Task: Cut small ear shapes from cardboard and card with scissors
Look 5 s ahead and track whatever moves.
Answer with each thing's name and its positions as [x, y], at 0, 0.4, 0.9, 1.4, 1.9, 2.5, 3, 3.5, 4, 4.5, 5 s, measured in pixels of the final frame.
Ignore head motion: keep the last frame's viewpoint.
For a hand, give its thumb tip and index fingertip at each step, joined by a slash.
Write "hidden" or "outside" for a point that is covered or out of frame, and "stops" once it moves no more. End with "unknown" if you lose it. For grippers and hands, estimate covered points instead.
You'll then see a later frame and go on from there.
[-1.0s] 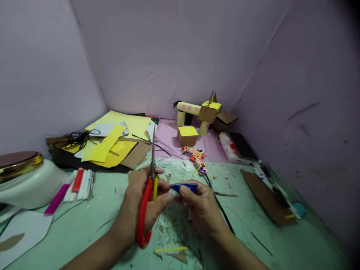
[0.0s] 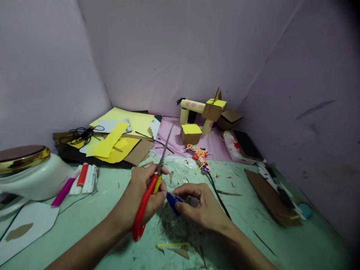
scissors with red and yellow handles: [155, 180] [148, 177] [150, 175] stops
blue card triangle: [174, 202] [187, 177] [177, 186] [170, 190] [171, 190] [172, 192] [173, 192] [177, 190] [176, 193] [174, 191] [174, 189]
left hand: [165, 192]/[167, 175] [159, 177]/[155, 170] [169, 184]/[168, 180] [174, 186]/[164, 189] [176, 188]/[165, 190] [177, 189]/[166, 192] [177, 189]/[166, 193] [176, 182]/[172, 194] [179, 192]/[171, 192] [176, 190]/[170, 192] [176, 190]/[170, 190]
right hand: [174, 205]/[169, 203] [189, 184]/[189, 174] [178, 191]/[181, 184] [178, 196]/[173, 187] [177, 198]/[173, 188] [176, 198]/[176, 190] [179, 189]/[177, 191] [176, 194]/[180, 190] [174, 195]/[180, 191] [178, 185]/[175, 190] [178, 196]/[178, 188]

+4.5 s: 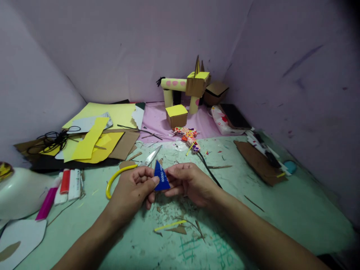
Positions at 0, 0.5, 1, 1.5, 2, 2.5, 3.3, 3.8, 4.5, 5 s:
blue card triangle: [161, 178] [161, 177] [161, 180] [165, 181] [163, 182] [162, 194] [167, 171] [169, 170] [171, 171] [178, 160]
left hand: [163, 177]/[158, 180] [163, 177]/[158, 178] [164, 179]/[161, 183] [166, 183]/[162, 184] [161, 185]/[158, 196] [159, 190]/[157, 193] [159, 181]/[157, 186] [162, 179]/[159, 184] [163, 181]/[161, 189] [133, 175]/[135, 168]
right hand: [165, 172]/[163, 177] [165, 182]/[165, 175] [164, 183]/[165, 177] [164, 181]/[167, 177] [161, 186]/[165, 183] [162, 195]/[164, 199] [163, 178]/[165, 177] [161, 179]/[164, 180] [163, 181]/[167, 181] [172, 165]/[174, 166]

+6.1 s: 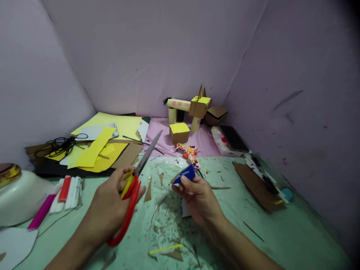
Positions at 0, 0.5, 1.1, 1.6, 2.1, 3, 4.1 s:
scissors with red and yellow handles: [134, 178] [140, 196] [140, 191] [143, 192] [148, 202] hidden [156, 201]
blue card triangle: [184, 175] [170, 189] [170, 189] [174, 187] [195, 171] [189, 179] [189, 179]
left hand: [142, 186]/[137, 171] [162, 199]/[149, 183] [166, 197]/[149, 180] [161, 192]/[152, 183] [144, 204]/[157, 181] unknown
right hand: [179, 178]/[181, 178] [162, 197]/[166, 198] [164, 199]/[166, 200] [169, 191]/[169, 191] [190, 174]/[189, 170] [179, 186]/[180, 184] [177, 188]/[176, 187]

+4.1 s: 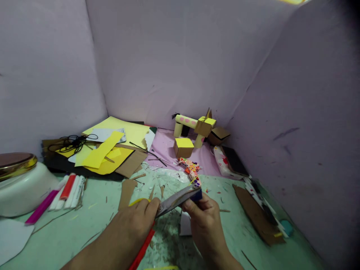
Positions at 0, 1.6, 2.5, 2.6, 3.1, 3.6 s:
scissors with red and yellow handles: [156, 213] [132, 186] [125, 184] [128, 182] [125, 185] [125, 185]
blue card triangle: [193, 195] [182, 196] [180, 196] [178, 197] [181, 193] [181, 194]
small white and brown cardboard triangle: hidden hidden [173, 193] [171, 194] [157, 187] [172, 196]
left hand: [140, 220]/[160, 205] [132, 190]/[135, 187] [126, 183]/[125, 176] [138, 182]/[138, 177] [150, 187]/[148, 199] [157, 206]/[169, 201]
right hand: [180, 202]/[179, 200] [176, 199]/[177, 199] [173, 198]/[172, 197] [171, 200]/[170, 196] [178, 191]/[170, 190] [172, 204]/[169, 194]

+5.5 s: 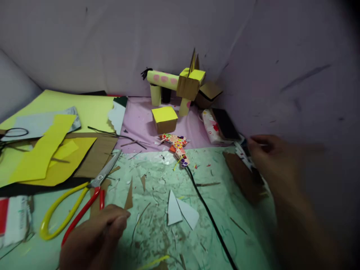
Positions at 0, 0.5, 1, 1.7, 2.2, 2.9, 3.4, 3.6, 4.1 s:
scissors with red and yellow handles: [90, 189] [90, 189] [90, 189] [90, 189] [90, 189] [90, 189] [61, 201] [34, 158] [50, 150]
white cardboard ear shape: [174, 210] [177, 210] [151, 191] [90, 172] [81, 161] [182, 183] [179, 181] [175, 184] [165, 197]
white cardboard ear shape: [189, 214] [189, 213] [172, 204] hidden hidden [197, 178] [192, 179] [190, 179] [182, 192]
right hand: [247, 142]/[247, 140] [184, 220]/[183, 215] [164, 221]/[170, 212] [138, 254]/[122, 255] [143, 235]/[136, 217] [185, 181]/[186, 197] [183, 179]/[184, 197] [179, 182]/[178, 199] [168, 193]/[173, 210]

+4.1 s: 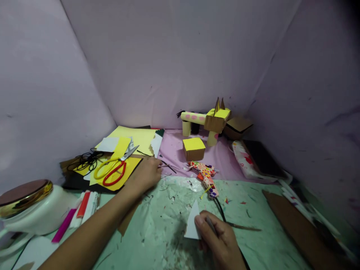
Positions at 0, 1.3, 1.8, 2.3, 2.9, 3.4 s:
white cardboard ear shape: [192, 223] [192, 225] [187, 233] [189, 216] [138, 213] [180, 212]
white cardboard ear shape: [210, 224] [211, 227] [205, 235] [208, 218] [212, 225] [200, 218]
thin black strip: [168, 167] [172, 178] [157, 197] hidden hidden hidden
left hand: [158, 166]/[158, 165] [162, 176]/[162, 178] [144, 193]/[147, 193] [178, 229]/[177, 229] [146, 216]/[139, 211] [182, 221]/[172, 223]
right hand: [196, 215]/[201, 239] [197, 216]/[201, 240] [189, 225]/[197, 246] [192, 210]/[192, 226] [212, 203]/[195, 207] [196, 213]/[192, 206]

